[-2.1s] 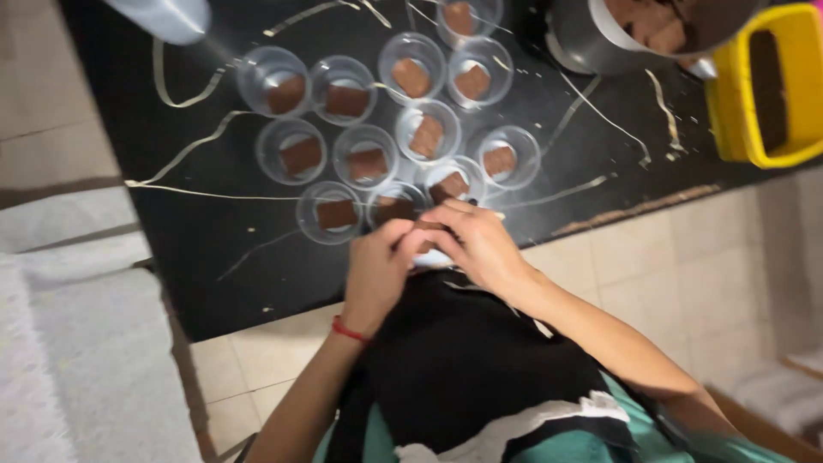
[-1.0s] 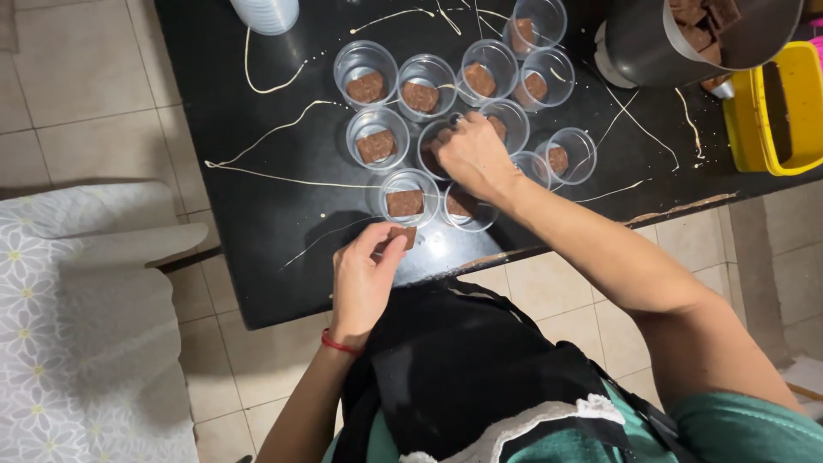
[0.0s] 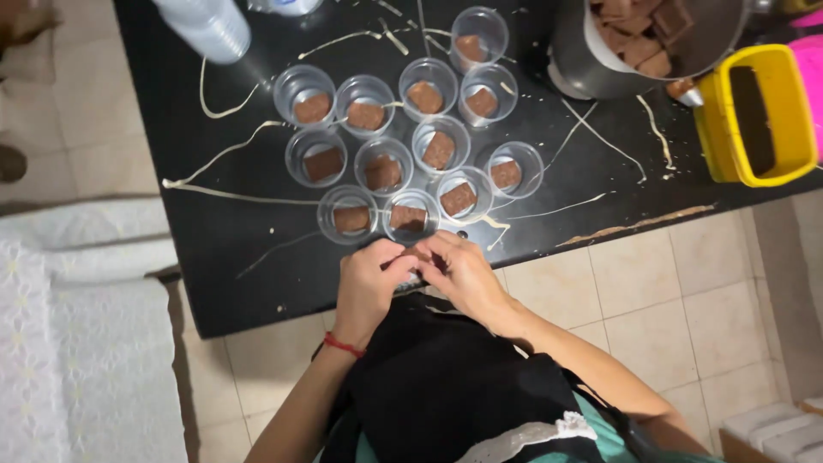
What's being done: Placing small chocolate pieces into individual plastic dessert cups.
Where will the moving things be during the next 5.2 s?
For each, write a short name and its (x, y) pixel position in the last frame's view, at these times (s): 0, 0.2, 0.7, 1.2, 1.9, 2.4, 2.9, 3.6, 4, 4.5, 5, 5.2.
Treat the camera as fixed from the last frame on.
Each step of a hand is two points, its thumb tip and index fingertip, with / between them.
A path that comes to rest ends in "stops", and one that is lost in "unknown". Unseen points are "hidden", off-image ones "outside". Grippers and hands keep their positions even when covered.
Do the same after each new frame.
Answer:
brown chocolate biscuit piece: (414, 257) (390, 263) (313, 242) (308, 180) (321, 174) (314, 172) stops
brown chocolate biscuit piece: hidden hidden hidden hidden hidden hidden hidden (391, 229) (347, 244) (356, 245) (412, 226) (407, 223)
left hand: (412, 257)/(409, 257) (390, 258)/(388, 250) (305, 243)/(304, 235) (300, 179)/(296, 171) (318, 165)/(314, 167) (324, 161)/(320, 154) (280, 187)/(273, 177) (381, 232)/(390, 212) (346, 246)/(350, 227) (357, 243)/(355, 222) (406, 226)/(404, 217) (401, 221)/(398, 215)
right hand: (422, 268)/(425, 257) (417, 250)/(410, 238) (353, 230)/(350, 220) (364, 236)/(369, 229) (517, 176)/(537, 149) (614, 5)/(616, 6) (676, 8)/(674, 4) (407, 228)/(399, 216) (399, 238)/(396, 227) (391, 230)/(391, 221) (410, 244)/(414, 222) (402, 238)/(407, 220)

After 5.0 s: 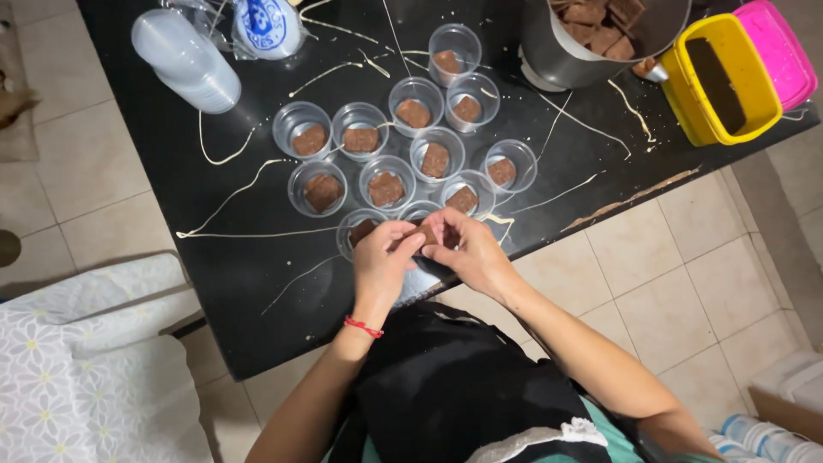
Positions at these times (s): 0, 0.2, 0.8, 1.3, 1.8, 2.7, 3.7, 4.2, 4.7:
brown chocolate biscuit piece: (424, 235) (420, 233) (323, 212) (276, 227) (282, 208) (369, 136) (398, 143) (379, 138) (379, 138)
brown chocolate biscuit piece: hidden hidden hidden hidden hidden hidden hidden (543, 133) (480, 165)
left hand: (418, 237)/(414, 228) (413, 233)/(409, 227) (316, 212)/(313, 207) (260, 223)/(258, 217) (264, 214)/(261, 203) (376, 137)/(376, 131) (402, 127)/(405, 120) (530, 144)/(524, 139) (495, 161)/(493, 165)
right hand: (426, 251)/(426, 231) (418, 248)/(420, 230) (327, 209)/(321, 192) (288, 141)/(282, 134) (302, 139)/(286, 133) (645, 27)/(647, 11) unknown

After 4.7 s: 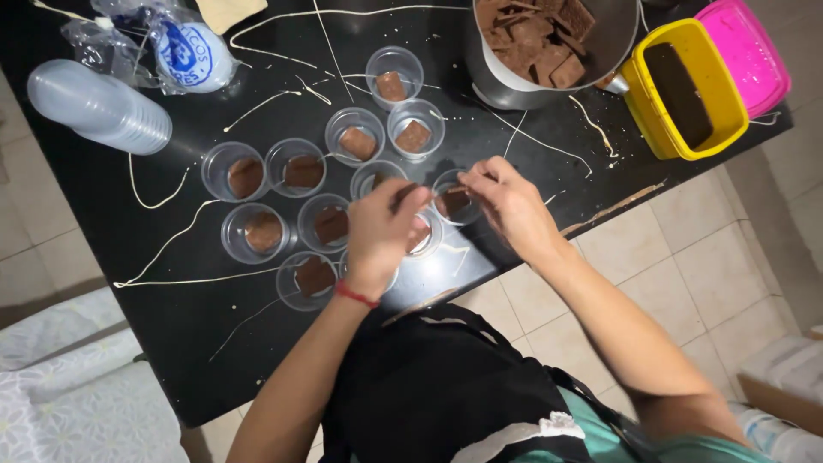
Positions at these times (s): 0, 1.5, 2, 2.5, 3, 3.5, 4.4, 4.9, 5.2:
brown chocolate biscuit piece: (409, 195) (416, 199) (376, 210) (374, 209) (372, 188) (369, 181) (384, 183) (388, 191) (389, 196)
brown chocolate biscuit piece: hidden hidden hidden hidden hidden hidden hidden (606, 37) (575, 55)
left hand: (423, 191)/(425, 193) (415, 203)/(418, 207) (380, 213)/(388, 207) (378, 212)/(386, 211) (374, 196)/(372, 182) (373, 188)/(368, 189) (368, 188)/(373, 182) (464, 164)/(461, 155) (569, 70)/(556, 52)
right hand: (467, 190)/(462, 179) (425, 214)/(424, 195) (429, 239)/(422, 229) (415, 236)/(418, 230) (425, 242)/(424, 236) (526, 104)/(521, 88) (485, 34)/(482, 25) (609, 49)/(612, 18) (583, 59)/(574, 31)

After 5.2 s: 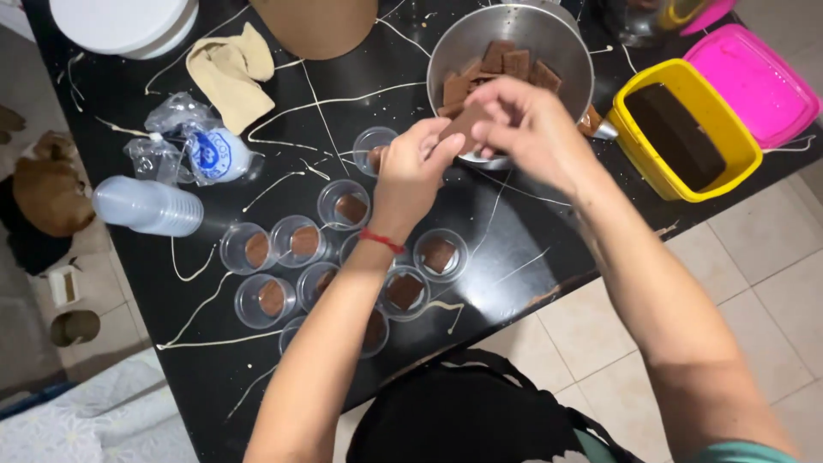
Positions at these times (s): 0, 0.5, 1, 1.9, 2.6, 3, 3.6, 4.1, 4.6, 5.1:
brown chocolate biscuit piece: (465, 126) (340, 283) (268, 312) (260, 315) (324, 190) (307, 213) (271, 238) (291, 229) (387, 194) (397, 208)
left hand: (456, 141)/(448, 125) (338, 291)/(341, 288) (275, 303)/(276, 297) (259, 316)/(258, 305) (322, 191)/(327, 191) (308, 208)/(311, 205) (277, 230)/(282, 227) (294, 229)/(295, 218) (384, 193)/(381, 186) (397, 205)/(396, 210)
right hand: (474, 128)/(466, 105) (344, 285)/(339, 270) (337, 214)/(333, 205) (336, 213)/(333, 206) (334, 199)/(341, 191) (377, 155)/(375, 147) (388, 143)/(389, 144) (384, 149)/(390, 141) (540, 106)/(549, 99) (498, 98)/(484, 98)

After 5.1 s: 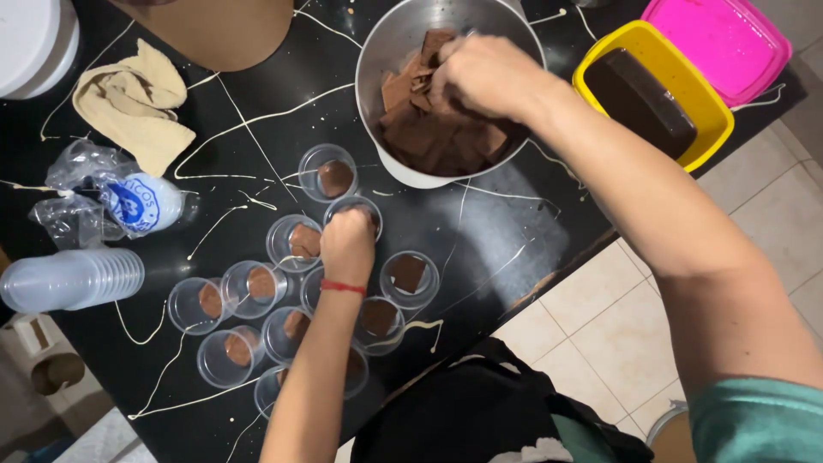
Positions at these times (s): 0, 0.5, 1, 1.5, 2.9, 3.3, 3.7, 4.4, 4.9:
brown chocolate biscuit piece: hidden (451, 90) (423, 186) (367, 281) (308, 361) (318, 352) (326, 347) (335, 321) (381, 322)
left hand: (365, 218)/(365, 223) (356, 217)/(356, 221) (427, 192)/(422, 176) (374, 280)/(374, 272) (316, 359)/(320, 349) (317, 359)/(321, 345) (322, 357)/(322, 337) (339, 329)/(333, 317) (380, 325)/(384, 322)
right hand: (458, 90)/(442, 90) (459, 90)/(444, 79) (442, 186)/(438, 175) (417, 263)/(406, 256) (405, 301)/(399, 296) (394, 319)/(373, 318) (399, 309)/(375, 304) (346, 327)/(337, 309) (390, 326)/(390, 316)

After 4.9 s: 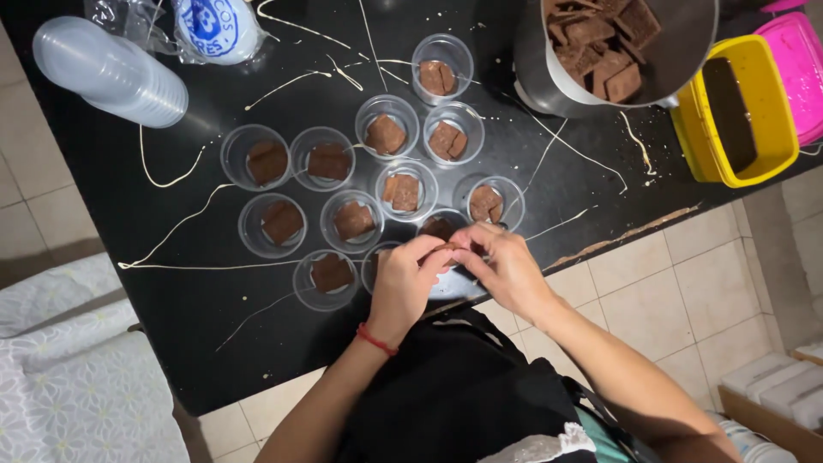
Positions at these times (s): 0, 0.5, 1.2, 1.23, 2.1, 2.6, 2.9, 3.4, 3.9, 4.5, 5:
brown chocolate biscuit piece: (446, 248) (402, 257) (378, 277) (378, 278) (371, 205) (238, 259) (235, 259) (281, 249) (266, 229) (249, 234) (251, 237)
left hand: (449, 250)/(448, 249) (411, 258)/(411, 253) (379, 280)/(383, 269) (379, 280)/(382, 270) (362, 203)/(365, 188) (243, 263)/(243, 249) (251, 253)/(246, 244) (275, 254)/(276, 243) (272, 229)/(268, 221) (257, 240)/(253, 235) (259, 246)/(261, 248)
right hand: (456, 254)/(455, 244) (425, 213)/(414, 206) (434, 203)/(429, 202) (431, 202)/(425, 199) (386, 203)/(386, 195) (364, 243)/(363, 243) (308, 240)/(302, 227) (288, 264)/(282, 247) (317, 216)/(307, 200) (307, 179)/(304, 179) (329, 176)/(304, 169)

